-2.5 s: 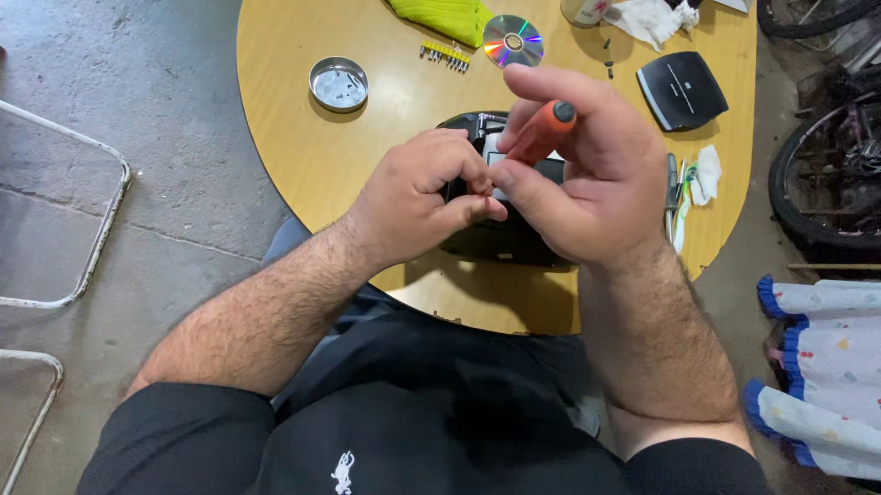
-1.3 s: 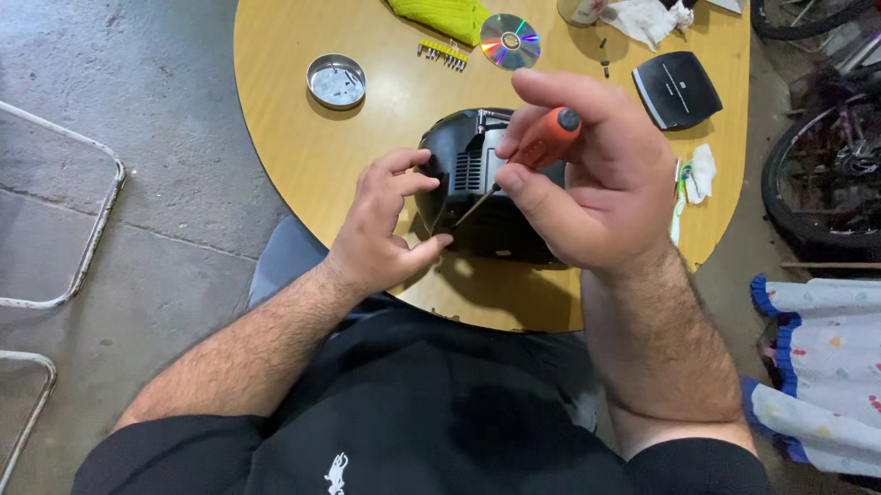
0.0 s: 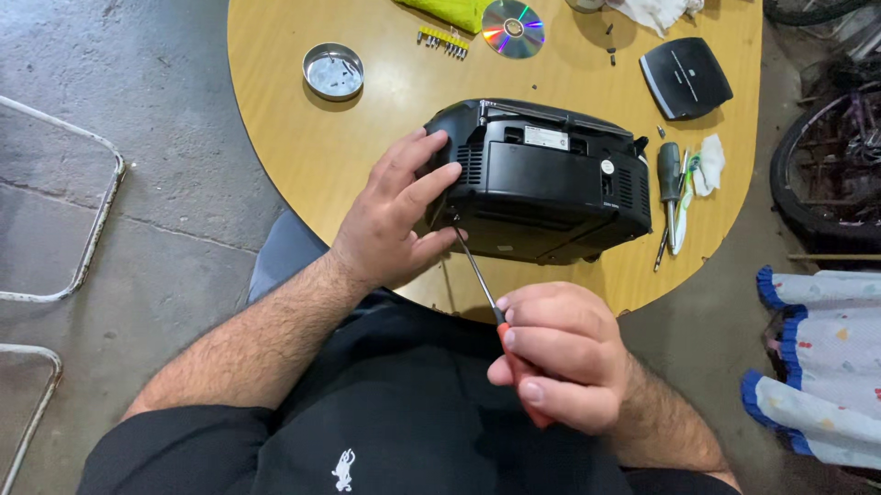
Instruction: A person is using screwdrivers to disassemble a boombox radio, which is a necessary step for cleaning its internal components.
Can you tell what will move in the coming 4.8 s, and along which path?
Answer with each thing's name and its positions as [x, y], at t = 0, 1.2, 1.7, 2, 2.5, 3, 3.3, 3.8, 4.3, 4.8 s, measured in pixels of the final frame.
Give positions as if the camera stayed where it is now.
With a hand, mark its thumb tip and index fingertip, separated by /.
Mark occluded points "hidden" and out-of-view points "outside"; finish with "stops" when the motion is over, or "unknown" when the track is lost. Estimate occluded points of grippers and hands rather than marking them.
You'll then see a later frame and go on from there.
black boombox radio: [534, 182] [536, 181] [536, 180] [535, 180] [539, 179] [532, 173] [529, 167] [524, 180] [522, 184] [517, 204]
orange-handled screwdriver: [501, 322] [480, 335] [465, 328] [470, 329] [518, 314] [557, 208] [536, 203] [485, 172] [508, 149] [514, 124]
left hand: [465, 228]/[457, 171] [463, 220]/[455, 161] [464, 222]/[459, 160] [462, 217]/[457, 163] [468, 221]/[461, 160] [467, 227]/[456, 161] [463, 224]/[456, 160] [450, 212]/[470, 189] [476, 188]/[469, 191] [479, 180]/[480, 181]
right hand: [495, 372]/[535, 386] [472, 396]/[491, 409] [442, 367]/[437, 371] [464, 433]/[443, 375] [509, 359]/[500, 346] [522, 202]/[529, 187] [500, 199]/[500, 182] [446, 190]/[437, 143] [455, 201]/[474, 120] [498, 151]/[504, 61]

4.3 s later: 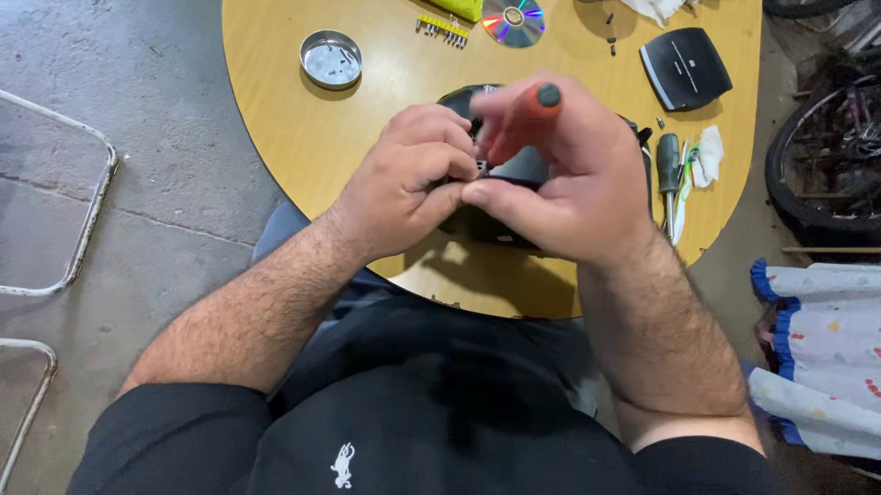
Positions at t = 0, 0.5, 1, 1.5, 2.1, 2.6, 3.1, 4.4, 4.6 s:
black boombox radio: [526, 172] [520, 192] [523, 192] [519, 193] [516, 194] [516, 194] [512, 179] [546, 171] [550, 169]
orange-handled screwdriver: [512, 135] [519, 110] [514, 109] [517, 114] [522, 118] [530, 126] [518, 128] [677, 224] [657, 190]
left hand: [479, 177]/[471, 180] [482, 168]/[482, 170] [498, 177]/[470, 170] [498, 175]/[469, 168] [486, 167]/[477, 169] [491, 172]/[485, 176] [456, 201]/[439, 144] [442, 197]/[469, 135] [442, 185]/[467, 130]
right hand: [458, 188]/[479, 105] [502, 138]/[509, 45] [487, 135]/[519, 71] [485, 138]/[510, 75] [479, 145]/[495, 82] [497, 147]/[503, 71] [498, 148]/[519, 86] [662, 228]/[660, 224] [657, 208]/[654, 195]

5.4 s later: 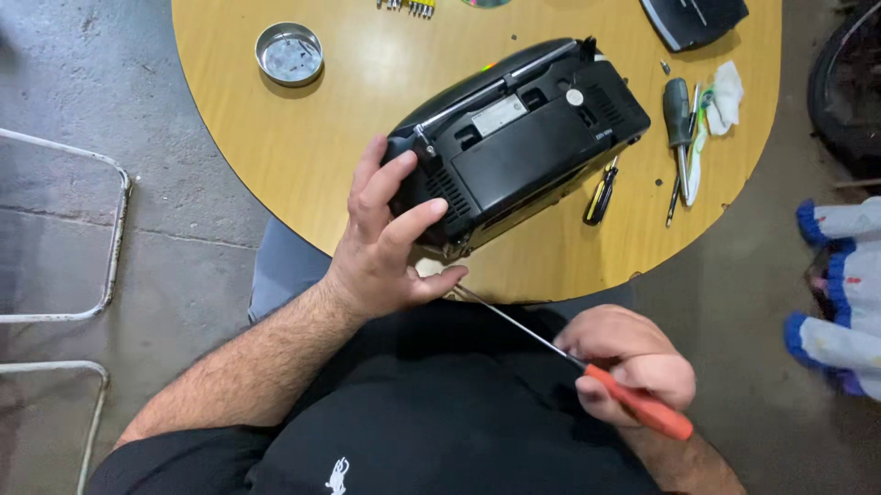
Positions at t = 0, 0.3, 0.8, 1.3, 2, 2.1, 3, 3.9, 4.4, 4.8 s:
orange-handled screwdriver: [585, 368] [590, 366] [566, 351] [541, 348] [547, 340] [545, 339] [547, 337] [582, 350] [589, 344] [653, 334]
small screw: hidden hidden [467, 237] [461, 237] [459, 224] [458, 222] [457, 219] [310, 84] [260, 38] hidden
left hand: [467, 261]/[440, 208] [467, 257]/[443, 204] [476, 254]/[438, 204] [469, 253]/[437, 206] [471, 235]/[437, 199] [469, 232]/[438, 196] [466, 216]/[466, 217] [276, 52]/[275, 48] [268, 39]/[268, 32] [387, 214]/[362, 126]
right hand: [582, 386]/[632, 379] [594, 393]/[585, 376] [563, 372]/[545, 352] [534, 377]/[523, 360] [547, 378]/[528, 357] [543, 380]/[527, 357] [548, 379]/[531, 358] [607, 387]/[576, 369] [614, 385]/[584, 363] [693, 365]/[675, 341]

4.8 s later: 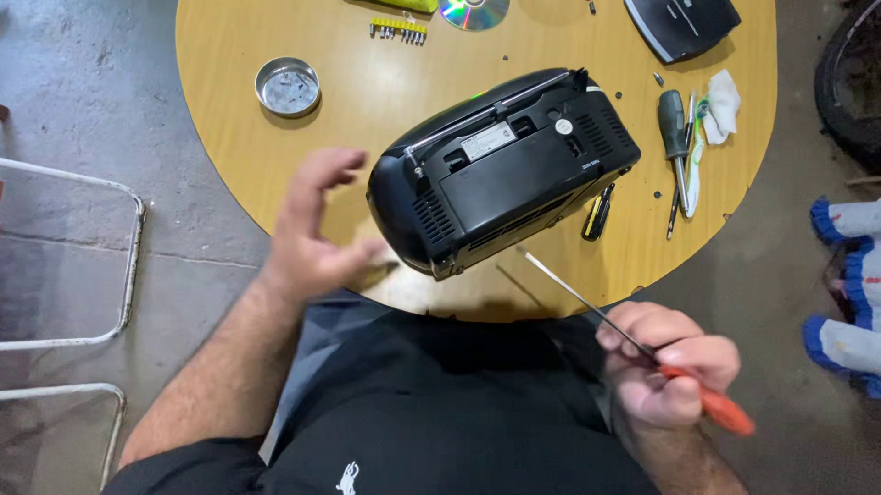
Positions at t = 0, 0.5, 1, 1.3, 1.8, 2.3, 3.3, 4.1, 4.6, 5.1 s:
black boombox radio: [502, 170] [497, 172] [484, 178] [481, 173] [477, 174] [479, 175] [498, 175] [520, 203] [539, 301] [552, 280]
orange-handled screwdriver: [647, 353] [667, 323] [692, 274] [661, 262] [636, 207] [627, 188] [653, 183] stops
black and yellow screwdriver: [599, 212] [599, 212] [599, 212] [599, 212] [599, 212] [599, 212] [667, 195] outside outside outside
left hand: [380, 240]/[353, 156] [457, 283]/[376, 165] [410, 242]/[360, 121] [412, 259]/[348, 130] [406, 259]/[346, 129] [409, 259]/[350, 128] [441, 238]/[443, 93] [466, 280]/[530, 131] [432, 377]/[542, 247] [458, 351]/[551, 238]
right hand: [688, 384]/[671, 359] [662, 355]/[667, 321] [681, 328]/[677, 267] [632, 292]/[646, 249] [612, 239]/[618, 209] [607, 229]/[618, 190] [624, 202]/[632, 187] [824, 363]/[834, 311] outside [867, 451]/outside

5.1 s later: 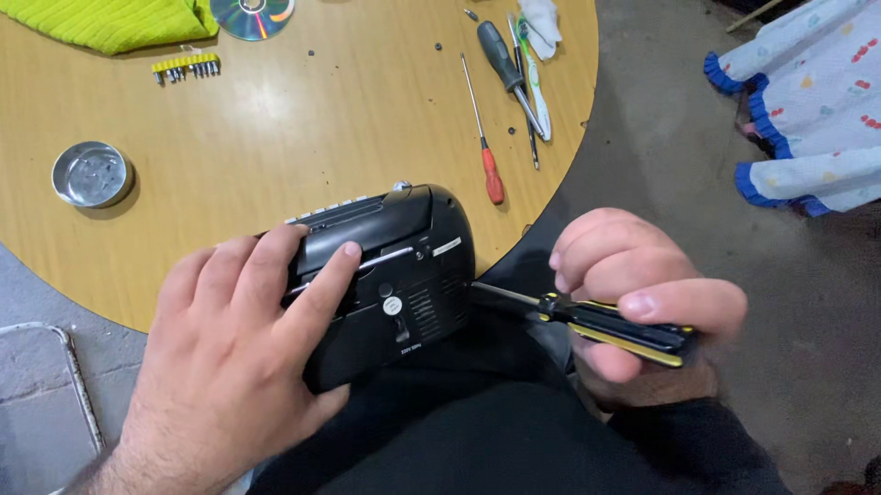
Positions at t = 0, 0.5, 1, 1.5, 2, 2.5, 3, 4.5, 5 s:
black boombox radio: [377, 286] [372, 272] [367, 261] [368, 258] [366, 259] [365, 257] [358, 259] stops
black and yellow screwdriver: [592, 319] [499, 301] [456, 276] [449, 274] [440, 272] [455, 263] [433, 281] [453, 297] [448, 305]
left hand: [332, 386]/[350, 250] [336, 363]/[335, 222] [337, 352]/[332, 208] [340, 347]/[335, 209] [335, 348]/[334, 208] [328, 348]/[334, 203] [330, 344]/[329, 205] [330, 354]/[305, 208] [337, 362]/[306, 210]
right hand: [619, 374]/[646, 307] [475, 317]/[489, 263] [485, 289]/[473, 276] [495, 275]/[490, 285] [508, 278]/[478, 259] [493, 293]/[495, 244] [508, 237]/[479, 257] [511, 257]/[456, 311] [511, 269]/[451, 299]

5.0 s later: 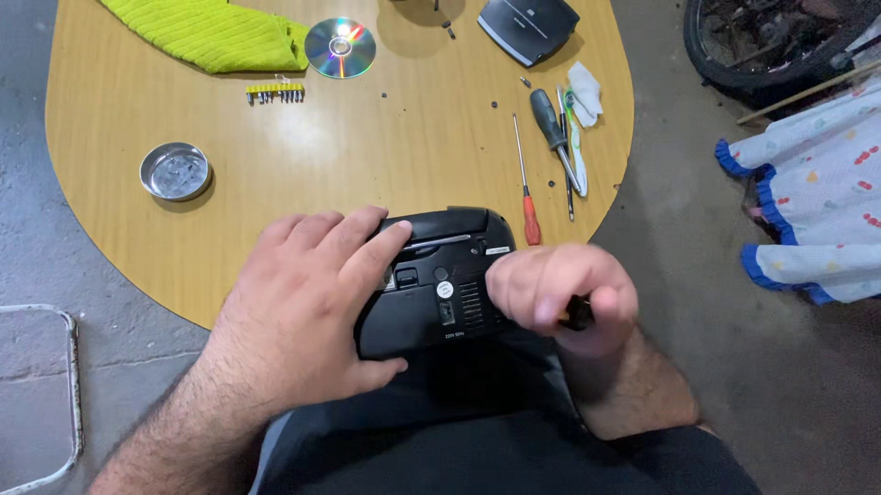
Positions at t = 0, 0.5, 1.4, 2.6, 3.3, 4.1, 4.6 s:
black boombox radio: [429, 282] [430, 281] [422, 275] [421, 276] [424, 277] [421, 264] [420, 257]
black and yellow screwdriver: [574, 312] [579, 309] [562, 300] [535, 297] [540, 293] [546, 270] [538, 237]
left hand: [394, 372]/[401, 229] [394, 369]/[401, 228] [388, 365]/[395, 223] [387, 364]/[396, 226] [390, 363]/[397, 226] [390, 355]/[398, 212] [394, 326]/[404, 190]
right hand: [602, 296]/[538, 318] [608, 295]/[551, 314] [594, 280]/[554, 291] [579, 331]/[562, 312] [559, 317]/[571, 295] [586, 271]/[565, 278] [567, 228]/[545, 210]

